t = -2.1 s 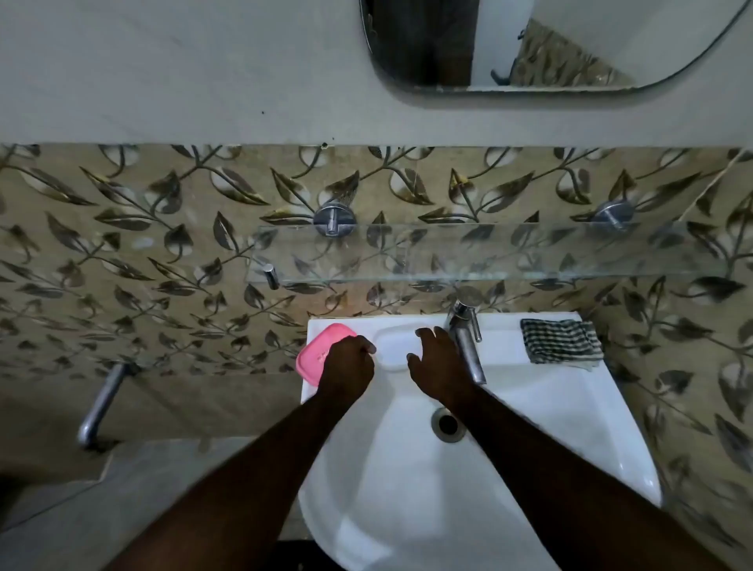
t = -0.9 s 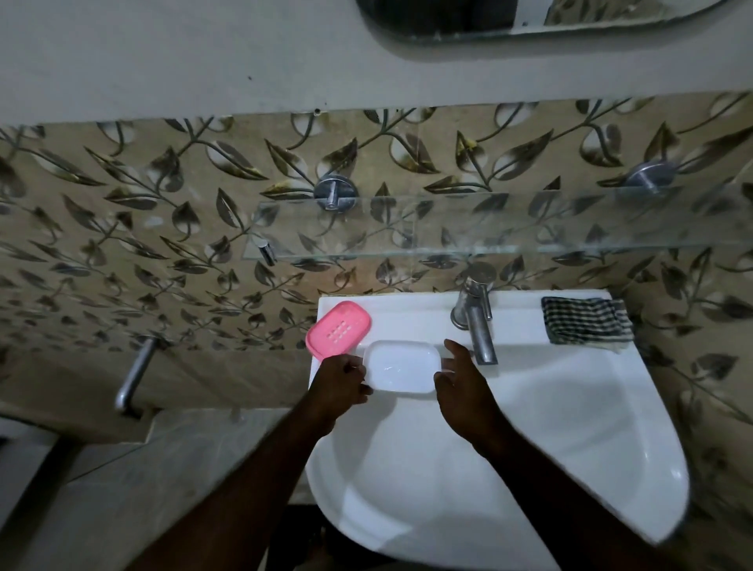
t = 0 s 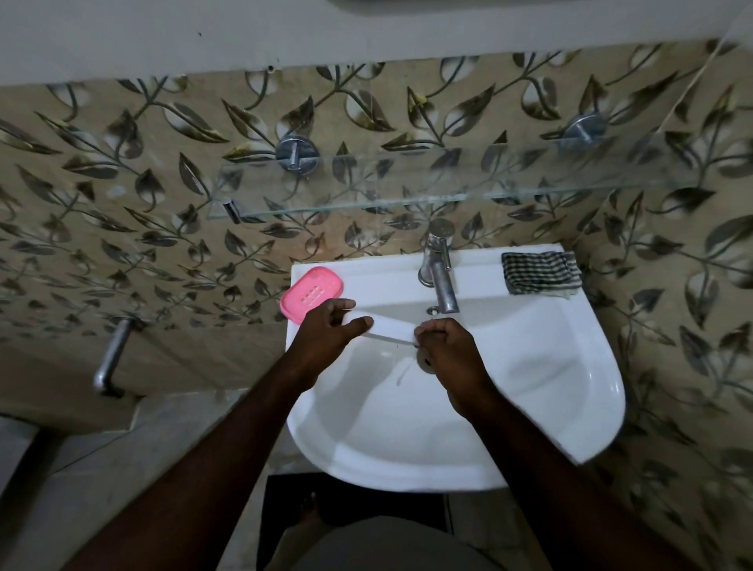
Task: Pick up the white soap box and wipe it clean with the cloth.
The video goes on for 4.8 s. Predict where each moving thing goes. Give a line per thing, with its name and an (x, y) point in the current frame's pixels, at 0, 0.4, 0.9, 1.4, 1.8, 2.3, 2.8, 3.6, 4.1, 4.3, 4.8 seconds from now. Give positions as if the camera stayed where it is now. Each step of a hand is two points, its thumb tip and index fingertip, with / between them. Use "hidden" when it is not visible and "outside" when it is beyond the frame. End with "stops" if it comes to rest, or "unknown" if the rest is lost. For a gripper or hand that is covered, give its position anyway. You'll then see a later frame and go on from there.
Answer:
white soap box lid with pink print: (384, 328) (394, 323) (407, 324) (395, 290) (397, 284) (404, 291) (368, 313) (345, 318) (348, 271) (362, 274) (370, 272)
checkered cloth: (541, 273) (541, 273) (541, 273) (541, 273) (542, 266) (494, 313) (388, 322) (354, 330) (344, 320) (359, 342) (361, 352)
left hand: (370, 320)/(357, 304) (399, 339)/(378, 302) (404, 335)/(390, 312) (378, 281)/(411, 283) (389, 259)/(409, 269) (394, 266)/(421, 269) (371, 275)/(409, 284) (343, 279)/(382, 285) (344, 249)/(383, 269) (351, 247)/(385, 270) (349, 238)/(384, 243)
right hand: (415, 328)/(418, 329) (429, 317)/(432, 309) (424, 321)/(432, 312) (502, 287)/(520, 278) (526, 277)/(532, 278) (533, 263)/(484, 268) (388, 303)/(377, 295) (361, 295)/(349, 301) (346, 292)/(340, 286) (351, 306)/(346, 311) (355, 316)/(356, 334)

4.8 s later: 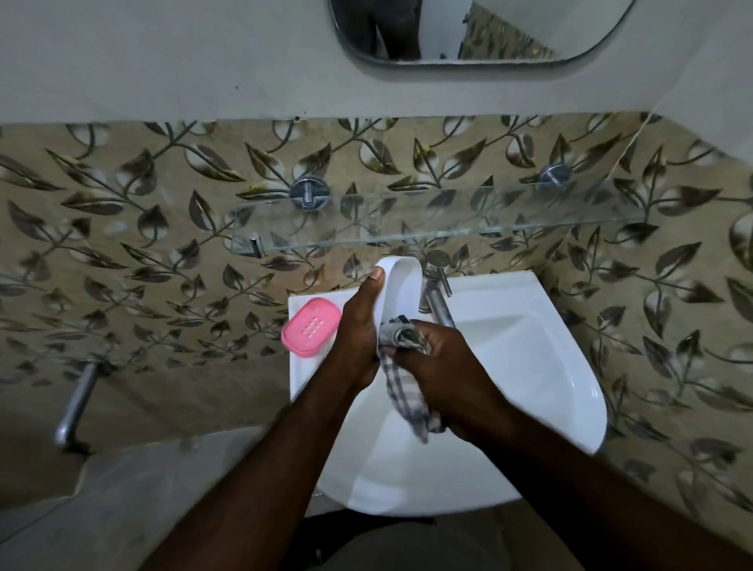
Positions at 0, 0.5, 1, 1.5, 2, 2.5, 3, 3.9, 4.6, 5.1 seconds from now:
white soap box lid with pink print: (398, 300) (390, 301) (388, 300) (392, 302) (389, 292) (387, 303) (380, 314) (381, 311) (389, 320) (376, 316)
checkered cloth: (405, 374) (403, 373) (404, 353) (408, 350) (399, 367) (411, 350) (395, 346) (401, 367) (411, 346) (403, 346)
left hand: (382, 270)/(406, 273) (371, 269)/(393, 282) (373, 263)/(389, 277) (375, 268)/(392, 278) (382, 255)/(391, 263) (376, 286)/(400, 297) (374, 300)/(400, 312) (374, 296)/(404, 297) (382, 301)/(408, 304) (367, 292)/(388, 297)
right hand: (391, 341)/(393, 358) (394, 349)/(389, 360) (416, 360)/(384, 345) (418, 354)/(393, 345) (400, 344)/(381, 345) (397, 343)/(395, 351) (397, 354)/(377, 341) (397, 360)/(373, 346) (416, 350)/(394, 336) (416, 358)/(384, 335)

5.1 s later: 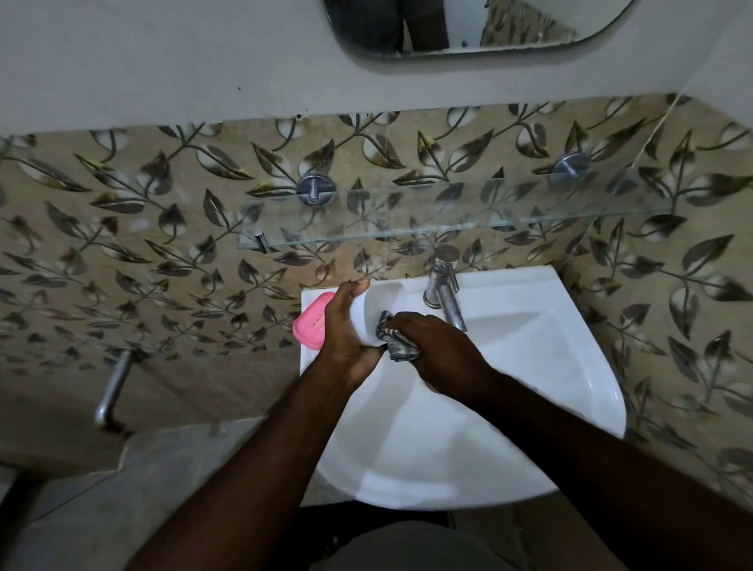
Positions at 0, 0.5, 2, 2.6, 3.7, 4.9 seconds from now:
white soap box lid with pink print: (374, 311) (384, 293) (378, 300) (377, 309) (381, 308) (400, 314)
checkered cloth: (398, 340) (377, 368) (385, 354) (425, 330) (392, 357) (411, 333)
left hand: (367, 287)/(385, 292) (364, 263)/(390, 272) (367, 267)/(387, 280) (361, 276)/(391, 287) (368, 280)/(396, 291) (396, 275)/(417, 292)
right hand: (417, 353)/(385, 330) (371, 339)/(363, 336) (397, 353)/(371, 340) (417, 306)/(413, 301) (379, 330)/(386, 348) (411, 318)/(410, 313)

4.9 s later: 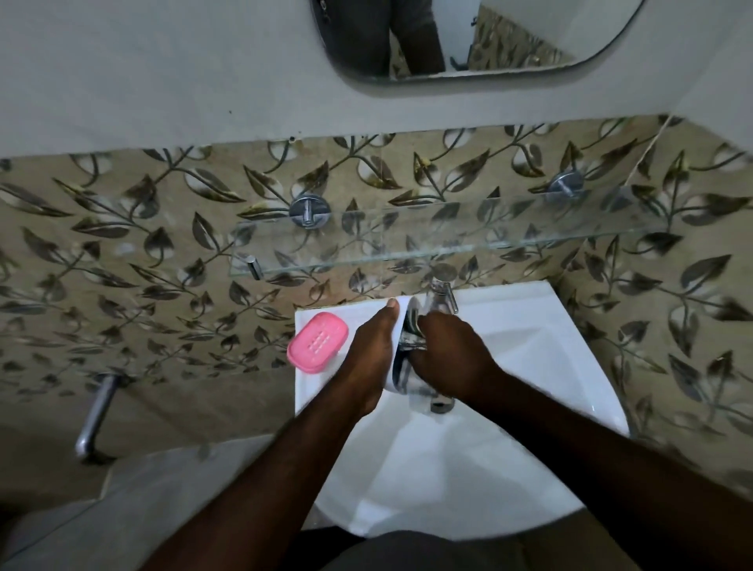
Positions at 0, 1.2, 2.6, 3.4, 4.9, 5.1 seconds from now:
white soap box lid with pink print: (400, 339) (391, 327) (386, 335) (416, 339) (396, 299) (407, 297)
checkered cloth: (412, 359) (404, 386) (424, 383) (462, 385) (409, 294) (431, 283)
left hand: (395, 299)/(417, 316) (386, 294)/(396, 296) (356, 292)/(369, 298) (407, 313)/(446, 314) (416, 310)/(423, 294) (421, 317)/(428, 280)
right hand: (412, 343)/(411, 338) (395, 358)/(391, 372) (404, 347)/(396, 315) (437, 351)/(421, 328) (433, 307)/(406, 245) (446, 299)/(421, 241)

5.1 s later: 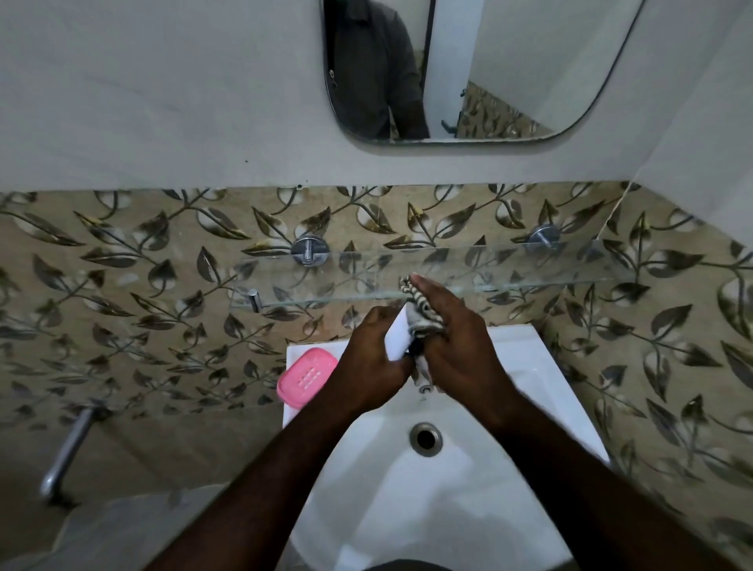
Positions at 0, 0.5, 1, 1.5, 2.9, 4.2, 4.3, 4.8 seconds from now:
white soap box lid with pink print: (399, 333) (399, 332) (400, 330) hidden (397, 334) (392, 319) (390, 320) (402, 321)
checkered cloth: (421, 320) (382, 346) (421, 321) (395, 350) (421, 333) (392, 341) (391, 343) (445, 362)
left hand: (412, 353)/(418, 318) (405, 334)/(403, 319) (418, 340)/(428, 310) (407, 345)/(411, 322) (405, 351)/(392, 359) (401, 336)/(406, 343) (400, 337)/(403, 348) (415, 340)/(408, 303)
right hand: (435, 336)/(413, 281) (407, 365)/(370, 307) (437, 342)/(414, 281) (421, 367)/(382, 303) (442, 350)/(418, 300) (416, 352)/(385, 293) (411, 345)/(380, 296) (430, 318)/(418, 310)

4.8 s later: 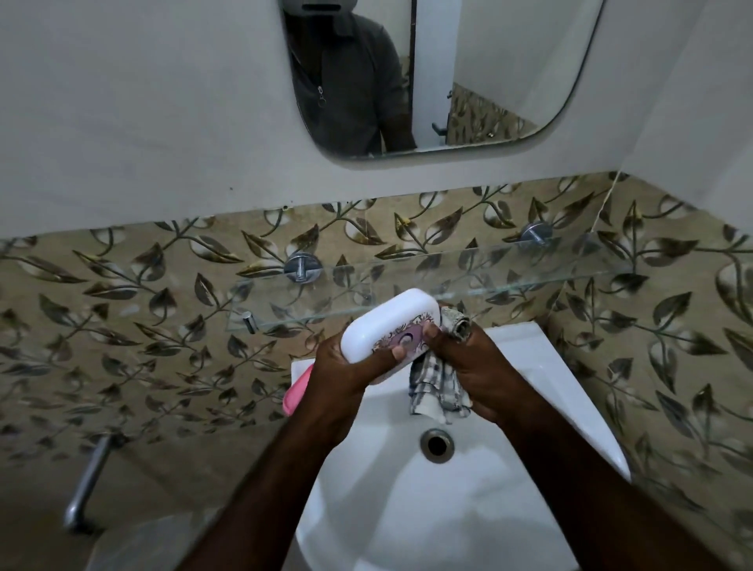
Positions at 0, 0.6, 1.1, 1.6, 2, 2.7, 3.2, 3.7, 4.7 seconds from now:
white soap box lid with pink print: (392, 333) (390, 338) (388, 341) (389, 338) (391, 331) (403, 347) (406, 316) (396, 323) (429, 330)
checkered cloth: (439, 371) (393, 356) (414, 331) (412, 331) (425, 327) (453, 356) (433, 333) (424, 323) (483, 314)
left hand: (404, 352)/(396, 315) (407, 353)/(413, 347) (392, 355)/(392, 358) (400, 350)/(411, 344) (401, 353)/(396, 352) (412, 348)/(413, 329) (411, 332)/(404, 323) (412, 338)/(400, 334) (406, 297)/(455, 307)
right hand: (420, 328)/(409, 319) (422, 374)/(375, 314) (434, 348)/(404, 289) (430, 350)/(399, 286) (424, 333)/(403, 282) (422, 355)/(415, 310) (438, 330)/(416, 282) (433, 346)/(403, 281) (452, 284)/(443, 257)

